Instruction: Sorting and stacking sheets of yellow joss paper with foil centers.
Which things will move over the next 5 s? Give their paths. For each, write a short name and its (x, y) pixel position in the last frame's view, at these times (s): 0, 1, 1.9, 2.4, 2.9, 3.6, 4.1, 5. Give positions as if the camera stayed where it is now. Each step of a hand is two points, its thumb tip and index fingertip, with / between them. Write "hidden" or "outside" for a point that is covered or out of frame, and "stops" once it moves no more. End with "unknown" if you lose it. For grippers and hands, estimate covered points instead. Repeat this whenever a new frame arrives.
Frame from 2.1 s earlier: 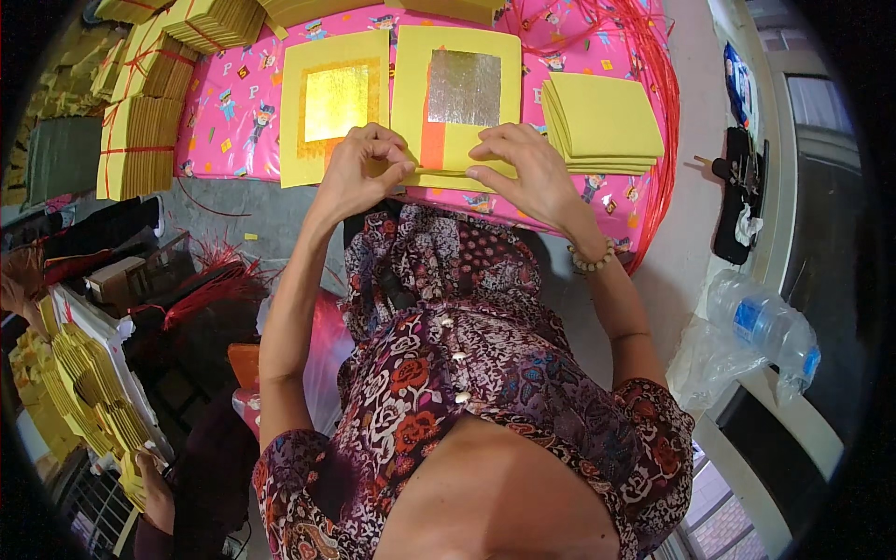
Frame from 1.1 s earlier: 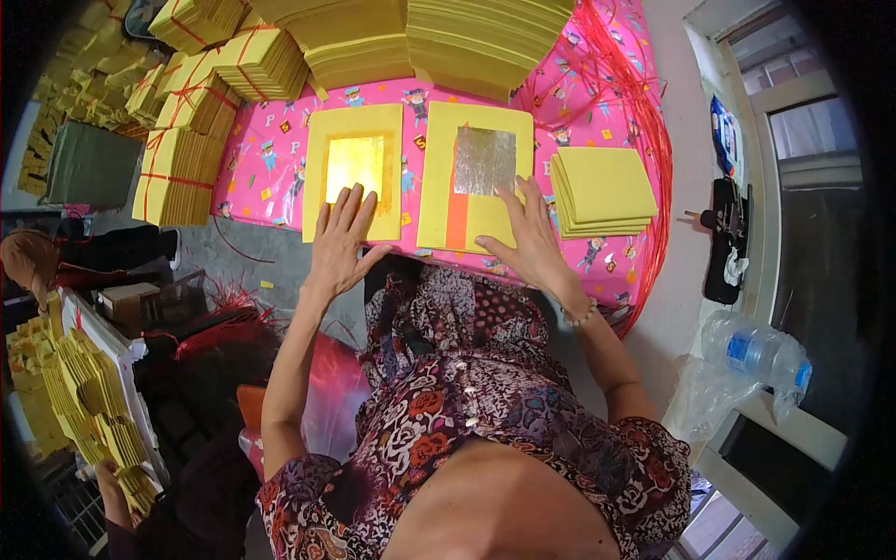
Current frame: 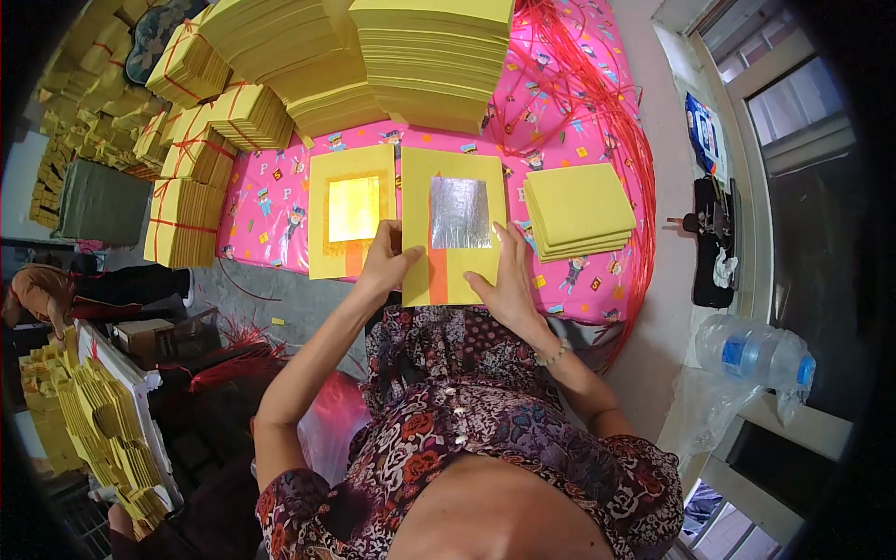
left hand: (422, 249)/(410, 232) (412, 289)/(396, 270) (413, 268)/(401, 246) (416, 229)/(406, 216) (395, 257)/(389, 233) (415, 270)/(415, 261) (417, 279)/(414, 260) (441, 271)/(446, 252)
right hand: (471, 273)/(500, 223) (501, 247)/(489, 235) (494, 263)/(493, 251) (483, 294)/(487, 260) (482, 289)/(485, 255) (471, 257)/(478, 259) (467, 248)/(476, 255) (463, 258)/(467, 247)

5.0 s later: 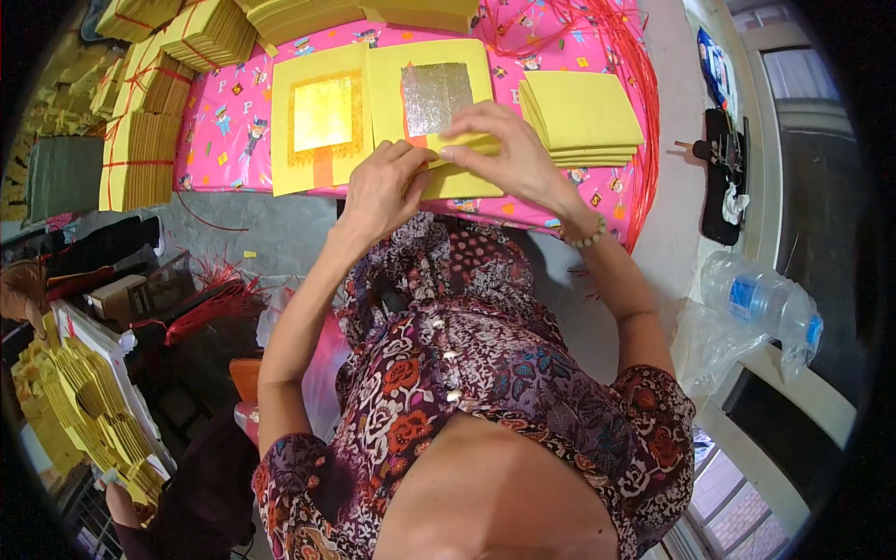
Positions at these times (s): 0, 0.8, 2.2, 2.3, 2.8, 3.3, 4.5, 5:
stack of yellow joss paper with silver foil: (434, 112) (491, 94) stops
left hand: (424, 178)/(430, 156) (440, 124)/(444, 126) (439, 132)/(442, 134) (439, 132)/(442, 135) (440, 133)/(442, 138) (443, 132)/(444, 141) (457, 136)/(456, 143) (460, 136)/(457, 143)
right hand: (451, 161)/(455, 151) (461, 164)/(463, 117) (485, 138)/(465, 125) (485, 137)/(464, 125) (482, 139)/(467, 128) (484, 140)/(473, 133) stops

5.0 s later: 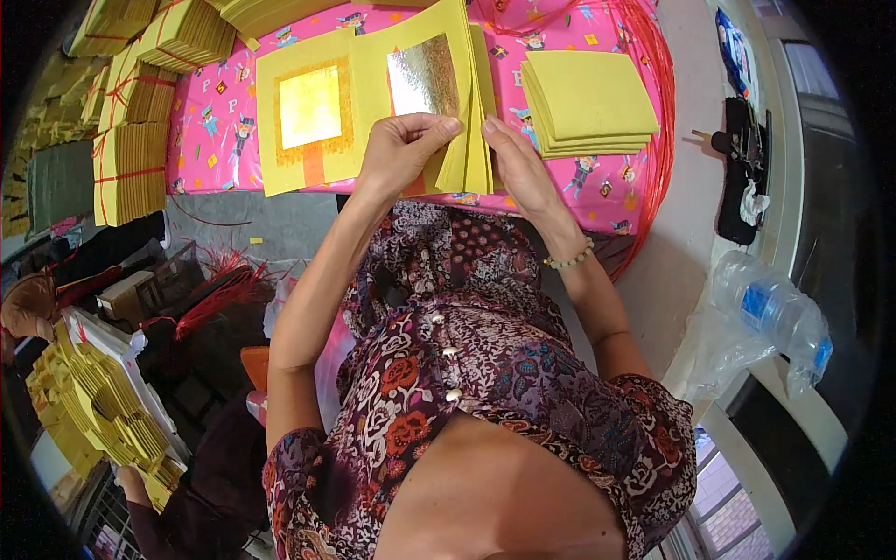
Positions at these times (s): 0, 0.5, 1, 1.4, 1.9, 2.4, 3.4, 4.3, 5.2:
left hand: (456, 124)/(454, 130) (458, 127)/(457, 130) (460, 128)/(458, 131) (462, 128)/(459, 130) (465, 131)/(462, 131) (471, 130)/(465, 132) (416, 119)/(371, 72) (450, 124)/(440, 126) (444, 126)/(440, 129)
right hand: (489, 123)/(471, 118) (489, 122)/(470, 118) (488, 123)/(468, 119) (488, 124)/(465, 119) (487, 124)/(467, 120) (489, 123)/(465, 120) (495, 190)/(500, 149) (462, 177)/(458, 168) (460, 182)/(467, 172)

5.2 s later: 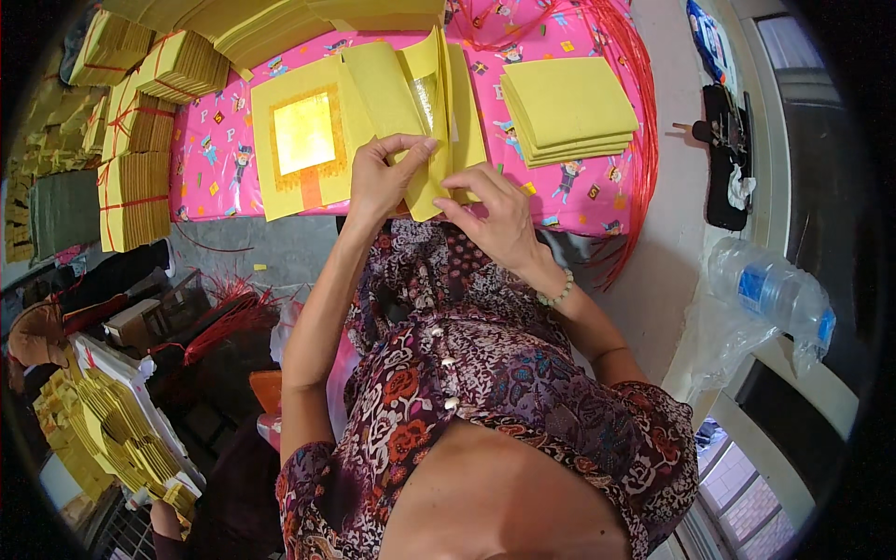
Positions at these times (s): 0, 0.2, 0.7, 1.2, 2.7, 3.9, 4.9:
small bunch of yellow silver-foil sheets: (406, 119) (401, 119) (399, 119) (403, 113) (396, 133) (416, 163) (433, 137)
left hand: (431, 145)/(429, 148) (427, 144)/(428, 150) (435, 152)/(442, 147) (363, 130)/(338, 112) (353, 137)/(360, 119) (410, 184)/(393, 132) (411, 145)/(406, 127)
right hand: (449, 198)/(456, 187) (472, 173)/(479, 159) (458, 97)/(450, 113) (459, 109)/(454, 95) (485, 132)/(477, 87) (465, 168)/(484, 148) (454, 152)/(465, 116)

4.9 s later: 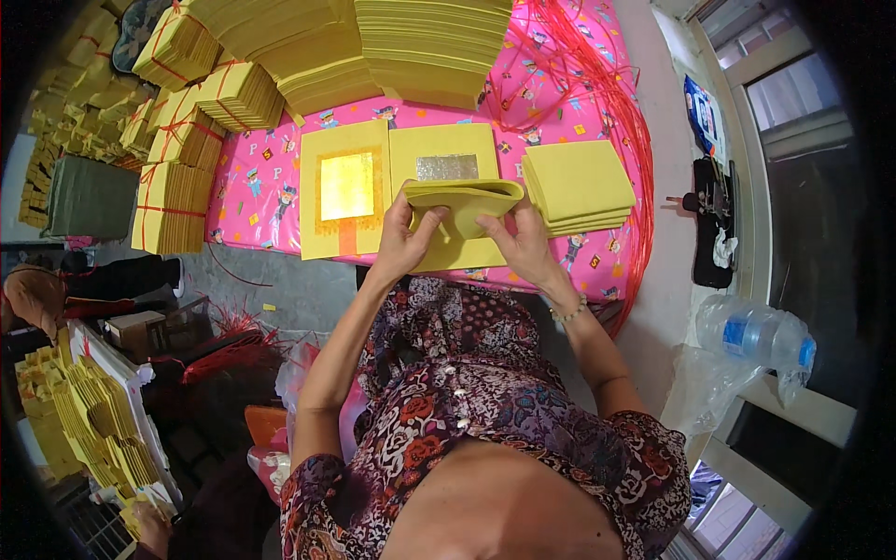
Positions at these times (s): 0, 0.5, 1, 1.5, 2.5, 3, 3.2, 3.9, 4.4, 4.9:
small bunch of yellow silver-foil sheets: (462, 204) (460, 205) (461, 208) (459, 205) (460, 193) (460, 184) (459, 183) (454, 192) (457, 213) (448, 204)
left hand: (442, 210)/(439, 194) (440, 212)/(437, 195) (440, 216)/(438, 200) (442, 217)/(438, 201) (445, 194)/(437, 167) (453, 170)/(445, 159) (453, 169)/(444, 158) (445, 186)/(431, 148) (446, 200)/(435, 159) (437, 197)/(424, 161)
right hand: (478, 219)/(490, 188) (466, 219)/(477, 192) (465, 222)/(472, 197) (464, 224)/(470, 198) (484, 186)/(480, 164) (483, 154)/(466, 157) (483, 155)/(466, 156) (486, 161)/(473, 152) (498, 156)/(481, 163) (481, 196)/(474, 223)

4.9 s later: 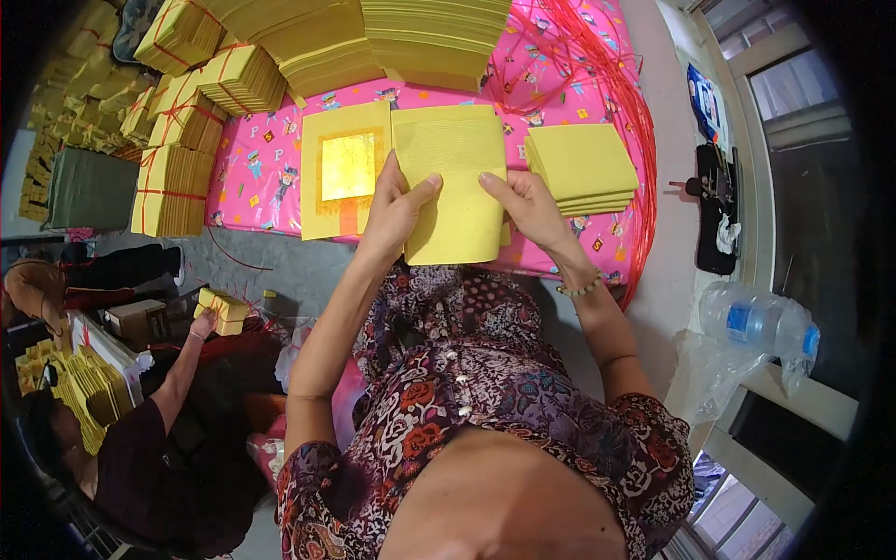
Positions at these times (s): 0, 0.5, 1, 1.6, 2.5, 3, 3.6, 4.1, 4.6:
small bunch of yellow silver-foil sheets: (451, 183) (446, 179) (443, 170) (474, 214) (572, 166) (574, 171) (570, 168) (573, 164) (578, 162)
left hand: (439, 175)/(426, 140) (433, 169)/(420, 138) (434, 160)/(418, 131) (472, 196)/(470, 158) (539, 152)/(528, 130) (543, 158)/(529, 137) (551, 206)/(563, 198) (498, 199)/(504, 187) (462, 249)/(464, 227)
right hand: (484, 175)/(477, 203) (477, 193)/(474, 219) (485, 213)/(469, 226) (521, 186)/(514, 181) (617, 172)/(619, 177) (616, 178)/(624, 182) (609, 182)/(622, 175) (624, 166)/(632, 167) (600, 182)/(600, 174)

